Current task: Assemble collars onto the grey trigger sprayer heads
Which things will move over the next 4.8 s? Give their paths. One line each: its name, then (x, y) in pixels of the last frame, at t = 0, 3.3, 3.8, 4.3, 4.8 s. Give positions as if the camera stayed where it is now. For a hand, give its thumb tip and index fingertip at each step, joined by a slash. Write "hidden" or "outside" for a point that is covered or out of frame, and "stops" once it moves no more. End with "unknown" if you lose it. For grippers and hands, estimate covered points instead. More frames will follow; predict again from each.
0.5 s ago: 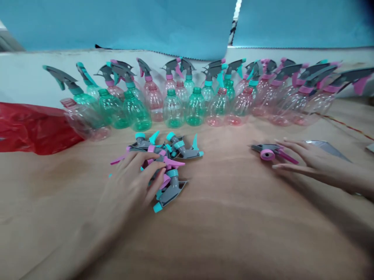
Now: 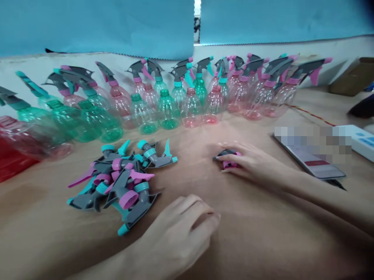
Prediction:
grey sprayer head with pink collar: (228, 158) (192, 182) (193, 183) (195, 183) (196, 183)
left hand: (209, 228)/(219, 225) (196, 193)/(204, 179) (195, 195)/(205, 179) (199, 196)/(206, 181) (200, 199)/(209, 184)

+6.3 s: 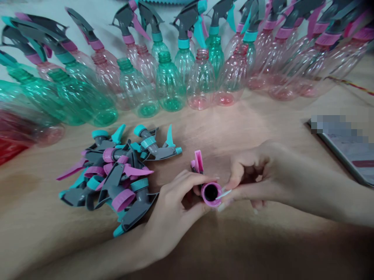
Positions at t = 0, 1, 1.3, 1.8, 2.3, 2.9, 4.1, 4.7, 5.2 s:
grey sprayer head with pink collar: (205, 184) (205, 186) (205, 185) (204, 185) (204, 181) (204, 185) hidden hidden (129, 160)
grey sprayer head with pink collar: (116, 185) (116, 185) (116, 185) (116, 185) (116, 185) (116, 185) (108, 198) (95, 224) (98, 232)
grey sprayer head with teal collar: (136, 209) (136, 209) (136, 209) (136, 209) (136, 209) (136, 209) (136, 209) (152, 257) (170, 187)
white sealing washer: (224, 194) (212, 196) (211, 194) (210, 195) (211, 191) (210, 197) hidden hidden hidden
grey sprayer head with teal collar: (78, 196) (78, 196) (78, 196) (78, 196) (78, 196) (78, 196) hidden hidden (37, 217)
left hand: (215, 202)/(219, 185) (215, 205)/(217, 192) (211, 202)/(215, 189) (209, 199)/(218, 180) (214, 198)/(221, 176) (216, 205)/(222, 185) (111, 185)/(106, 148) (114, 202)/(96, 160) (132, 198)/(128, 161)
right hand: (223, 208)/(238, 204) (224, 199)/(227, 200) (223, 197)/(223, 199) (221, 190)/(221, 197) (230, 190)/(224, 197) (218, 202)/(216, 199) (124, 199)/(115, 158) (124, 220)/(121, 147) (165, 209)/(149, 165)

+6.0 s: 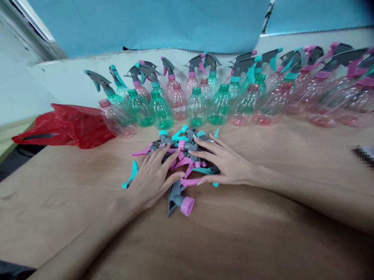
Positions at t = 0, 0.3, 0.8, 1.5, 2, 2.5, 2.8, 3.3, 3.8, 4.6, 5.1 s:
grey sprayer head with pink collar: (178, 200) (178, 200) (178, 200) (178, 200) (178, 200) (178, 200) (179, 202) (229, 196) (281, 162) (267, 158) (272, 159)
grey sprayer head with teal collar: (214, 171) (214, 171) (215, 172) (217, 174) (220, 174) (212, 169) (212, 166) (217, 162) stops
white sealing washer: hidden hidden hidden hidden hidden hidden hidden (238, 205) (282, 170) (269, 164) (274, 166)
grey sprayer head with teal collar: hidden hidden hidden (216, 140) (208, 138) (203, 137) stops
grey sprayer head with pink collar: (150, 151) (148, 151) (146, 152) (144, 152) stops
left hand: (184, 176)/(180, 152) (167, 161)/(168, 145) (181, 170)/(179, 155) (182, 169)/(177, 150) (171, 152)/(173, 143) (173, 174)/(176, 159) (194, 222)/(192, 185) (239, 214)/(236, 191) (286, 176)/(286, 165) (269, 167)/(275, 160) (275, 172)/(282, 160)
right hand: (198, 182)/(189, 153) (194, 180)/(186, 150) (199, 165)/(192, 150) (202, 164)/(200, 154) (204, 167)/(199, 147) (197, 174)/(190, 151) (208, 199)/(199, 189) (277, 201)/(269, 198) (299, 166)/(299, 165) (276, 168)/(281, 162) (279, 169)/(295, 160)

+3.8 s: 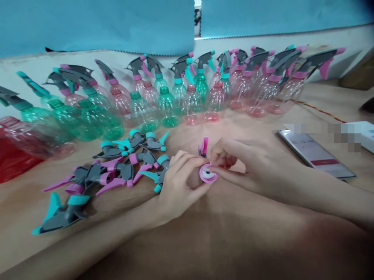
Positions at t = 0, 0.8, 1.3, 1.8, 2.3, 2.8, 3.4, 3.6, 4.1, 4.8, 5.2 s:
white sealing washer: (208, 173) (204, 166) (206, 168) (206, 168) (206, 168) hidden hidden hidden hidden (210, 169) (215, 164)
left hand: (213, 177)/(209, 167) (205, 169)/(208, 161) (208, 174)/(212, 161) (206, 174)/(210, 167) (207, 173)/(210, 161) (204, 172)/(208, 162) (206, 172)/(209, 165) (206, 171)/(208, 165) (211, 177)/(206, 168) (206, 174)/(206, 162) (206, 174)/(205, 162)
right hand: (212, 169)/(215, 167) (207, 170)/(210, 164) (207, 171)/(217, 161) (213, 171)/(210, 166) (204, 172)/(216, 160) (206, 176)/(213, 165) (210, 181)/(205, 164) (209, 179)/(205, 166) (207, 170)/(202, 168) (209, 171)/(201, 165) (214, 168)/(216, 164)

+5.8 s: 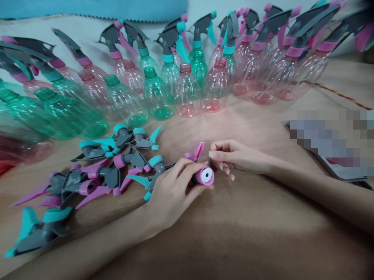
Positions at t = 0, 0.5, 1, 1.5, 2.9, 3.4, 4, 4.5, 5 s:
grey sprayer head with pink collar: (199, 170) (200, 170) (200, 170) (200, 172) (202, 178) (202, 180) (203, 179) (207, 175) (239, 144)
white sealing washer: (206, 175) (206, 175) (206, 175) (206, 177) (209, 184) hidden hidden hidden hidden
left hand: (208, 183)/(206, 167) (209, 184)/(206, 167) (210, 184)/(206, 167) (207, 184)/(207, 168) (215, 195)/(208, 175) (217, 198)/(208, 178) (216, 197)/(208, 176) (213, 191)/(214, 176) (240, 158)/(256, 144)
right hand: (208, 159)/(219, 162) (211, 164)/(215, 176) (211, 159)/(212, 167) (223, 179)/(213, 165) (216, 183)/(207, 166) (217, 185)/(207, 177) (217, 187)/(211, 184) (225, 190)/(219, 189) (305, 125)/(304, 106)

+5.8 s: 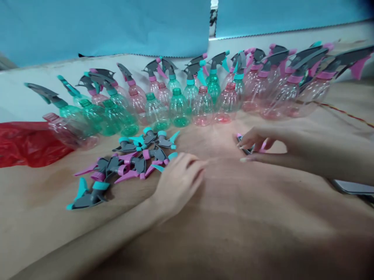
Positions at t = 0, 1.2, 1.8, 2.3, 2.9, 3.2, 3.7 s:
grey sprayer head with teal collar: (169, 162) (205, 156) (207, 158) (207, 159) (207, 164) stops
left hand: (204, 170)/(205, 164) (210, 166)/(211, 154) (210, 169)/(217, 153) (212, 168)/(215, 155) (210, 170)/(217, 159) (211, 170)/(217, 161) (210, 169)/(217, 162)
right hand: (248, 155)/(245, 150) (220, 162)/(219, 165) (219, 168)/(209, 168) (221, 167)/(215, 166) (215, 172)/(212, 166) stops

